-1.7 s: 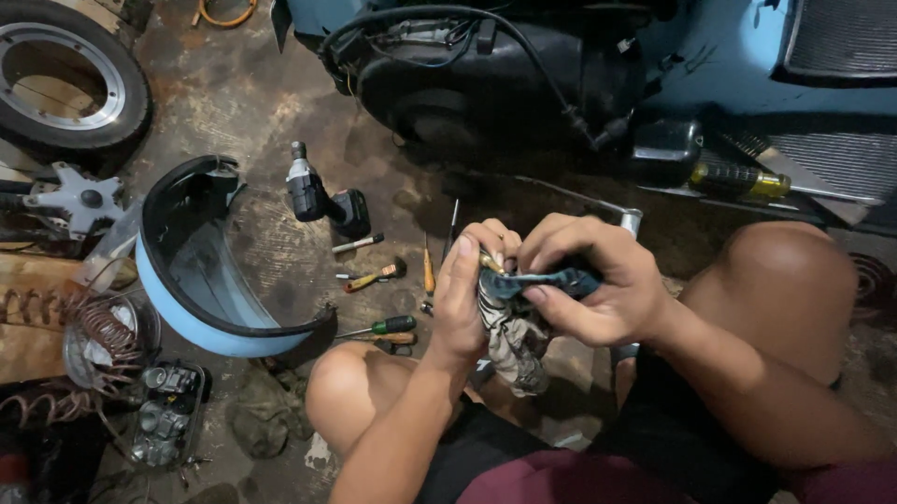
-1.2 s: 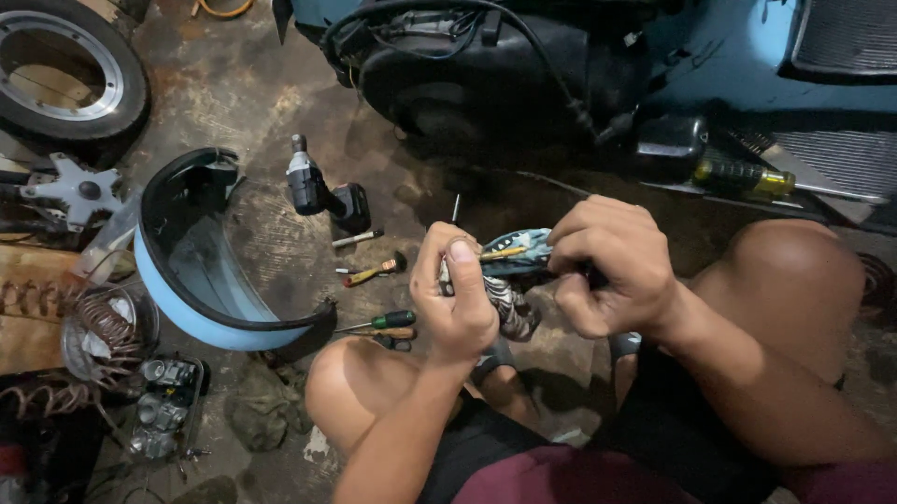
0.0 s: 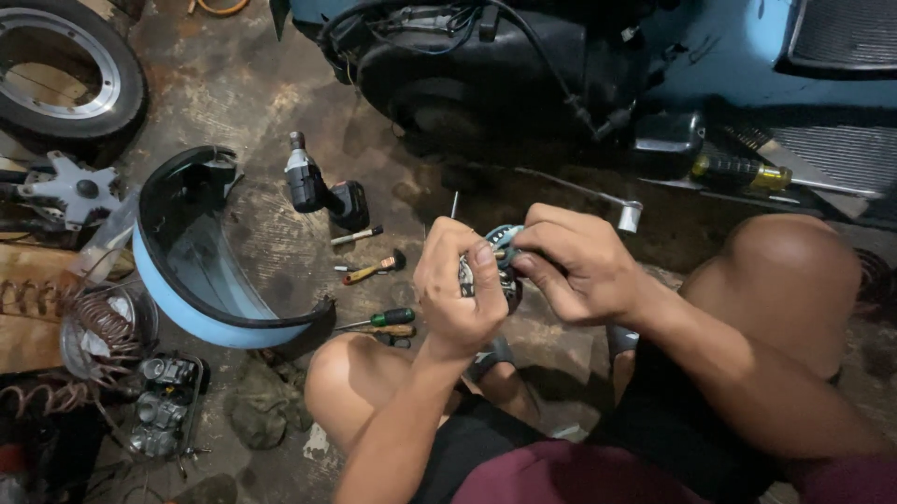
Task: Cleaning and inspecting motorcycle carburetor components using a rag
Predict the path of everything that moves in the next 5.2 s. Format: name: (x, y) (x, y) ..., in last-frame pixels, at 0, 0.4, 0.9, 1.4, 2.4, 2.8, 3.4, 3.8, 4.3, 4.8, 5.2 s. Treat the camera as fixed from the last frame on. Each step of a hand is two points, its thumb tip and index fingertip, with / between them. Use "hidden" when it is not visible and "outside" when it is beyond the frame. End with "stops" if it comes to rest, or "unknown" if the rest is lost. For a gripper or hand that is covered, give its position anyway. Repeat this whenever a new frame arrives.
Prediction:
blue and white patterned rag: (502, 266) (497, 264) (491, 264) (497, 278) (492, 278) (486, 244) (575, 185) (470, 262) (531, 256) (524, 279) (506, 294)
brass carburetor jet tube: hidden hidden hidden hidden (530, 231) hidden hidden hidden hidden (541, 194) (533, 210)
small thin brass jet: hidden hidden hidden hidden hidden hidden (450, 183) (450, 178) (464, 201) (484, 219) (507, 221)
left hand: (482, 241)/(490, 257) (476, 239)/(490, 248) (498, 249)/(491, 235) (479, 252)/(489, 240) (444, 240)/(469, 230) (430, 216)/(467, 200) (365, 205)/(447, 141) (373, 200)/(444, 139) (485, 215)/(444, 192) (494, 223)/(492, 216) (496, 223)/(499, 204)
right hand: (520, 256)/(506, 254) (522, 251)/(506, 257) (517, 245)/(501, 230) (526, 253)/(512, 241) (522, 252)/(507, 239) (523, 240)/(509, 234) (595, 152)/(618, 153) (470, 295)/(489, 284) (550, 201)/(527, 204) (535, 201)/(503, 189) (522, 223)/(523, 189)

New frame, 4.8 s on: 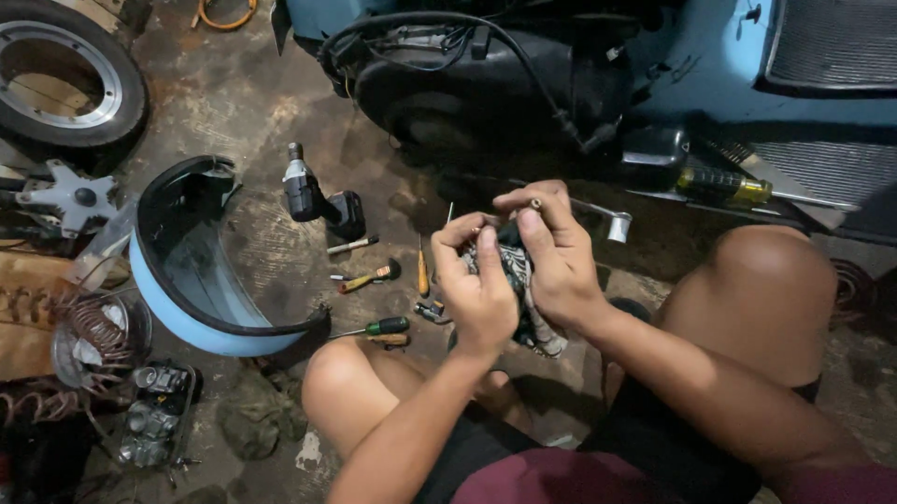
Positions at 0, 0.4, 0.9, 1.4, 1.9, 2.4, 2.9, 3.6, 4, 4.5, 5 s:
blue and white patterned rag: (519, 287) (501, 301) (503, 314) (502, 305) (502, 312) (511, 314) (512, 335) (504, 336) (502, 331) (495, 328) (494, 327)
brass carburetor jet tube: (535, 204) (527, 219) (531, 244) (516, 245) (520, 258) (513, 257) (503, 246) (512, 267) stops
small thin brass jet: (479, 228) (502, 230) (499, 248) hidden hidden hidden hidden (501, 257) stops
left hand: (489, 232)/(488, 225) (491, 232)/(494, 213) (505, 252)/(492, 226) (509, 248)/(506, 243) (510, 256)/(509, 254) (505, 258)/(507, 253) (501, 256)/(496, 245) (510, 267)/(508, 251) stops
right hand: (529, 211)/(498, 200) (516, 232)/(518, 199) (515, 246)/(515, 238) (520, 238)/(506, 227) (522, 249)/(502, 228) (519, 253)/(513, 251) (512, 256)/(504, 239) (523, 264)/(509, 239) stops

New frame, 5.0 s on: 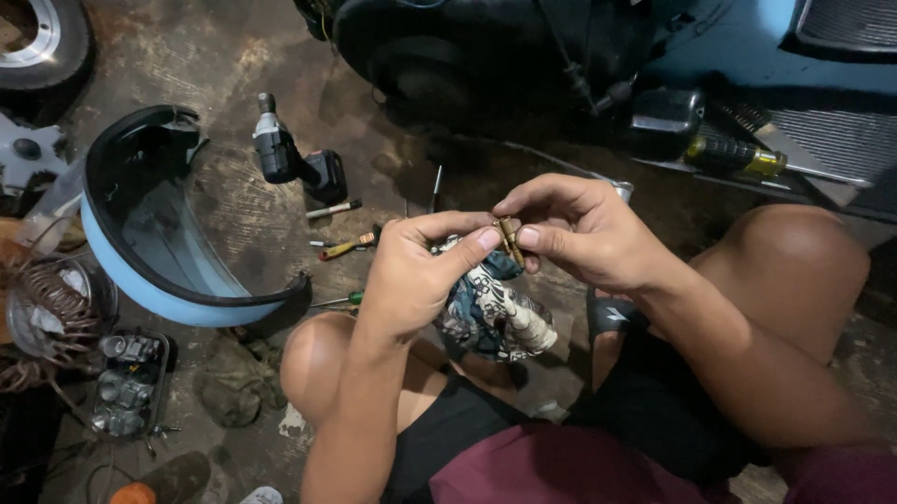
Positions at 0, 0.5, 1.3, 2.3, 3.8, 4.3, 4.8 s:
blue and white patterned rag: (493, 305) (497, 306) (497, 305) (561, 287) (466, 143) (361, 148) (522, 182)
brass carburetor jet tube: (510, 241) (511, 240) (510, 241) (611, 232) hidden hidden (865, 106)
small thin brass jet: (500, 230) (502, 229) (500, 231) hidden hidden hidden (862, 95)
left hand: (506, 239)/(507, 225) (507, 237)/(505, 224) (508, 240)/(503, 227) (586, 226)/(578, 226) (424, 140)/(417, 118) (285, 161)/(303, 127) (465, 169)/(488, 161)
right hand: (523, 237)/(507, 208) (526, 237)/(509, 205) (522, 238)/(505, 209) (595, 243)/(595, 227) (851, 109)/(862, 91) (868, 72)/(881, 44) (630, 177)/(613, 123)

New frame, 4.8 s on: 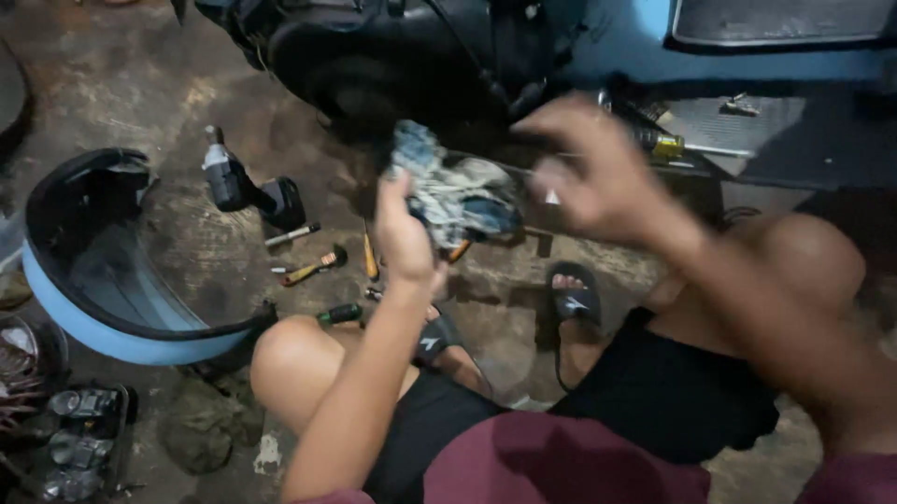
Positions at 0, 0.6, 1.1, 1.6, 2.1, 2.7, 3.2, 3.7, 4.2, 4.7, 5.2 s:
blue and white patterned rag: (451, 189) (444, 177) (440, 177) (428, 167) (432, 168) (431, 170) (435, 176) stops
left hand: (397, 181)/(418, 172) (435, 160)/(451, 167) (400, 157)/(419, 148) (389, 150)/(409, 139) (388, 150)/(412, 142) (388, 151)/(412, 147) (396, 156)/(418, 150) stops
right hand: (543, 174)/(523, 129) (451, 226)/(444, 163) (531, 13)/(547, 3) (534, 22)/(533, 15) (528, 30)/(520, 9) (530, 28)/(524, 5) (527, 22)/(526, 0) (526, 19)/(547, 10) (523, 17)/outside (536, 27)/outside (532, 20)/(540, 12)

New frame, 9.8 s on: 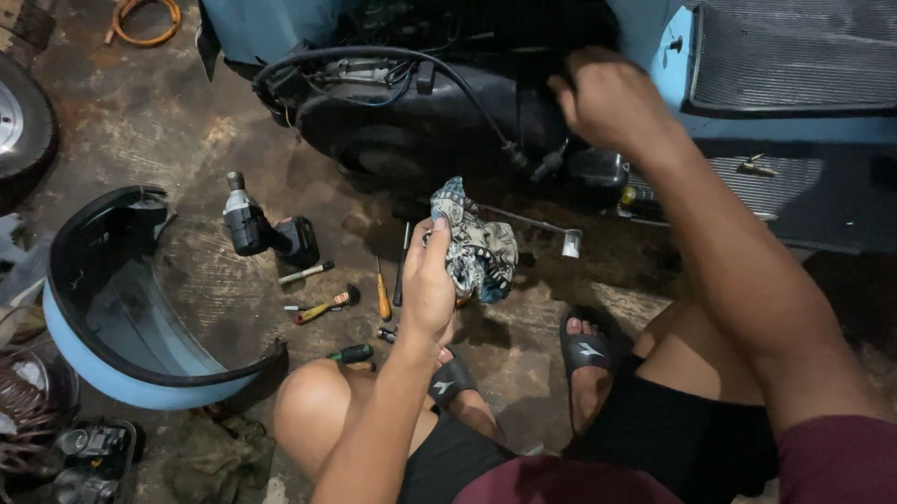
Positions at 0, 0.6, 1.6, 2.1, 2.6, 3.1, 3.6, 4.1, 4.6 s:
right hand: (561, 85)/(584, 86) (568, 88)/(578, 72) (564, 87)/(575, 77) (562, 87)/(574, 83) (569, 92)/(578, 74) (574, 93)/(578, 65) (573, 100)/(571, 75) (576, 98)/(575, 75) (564, 92)/(574, 80)

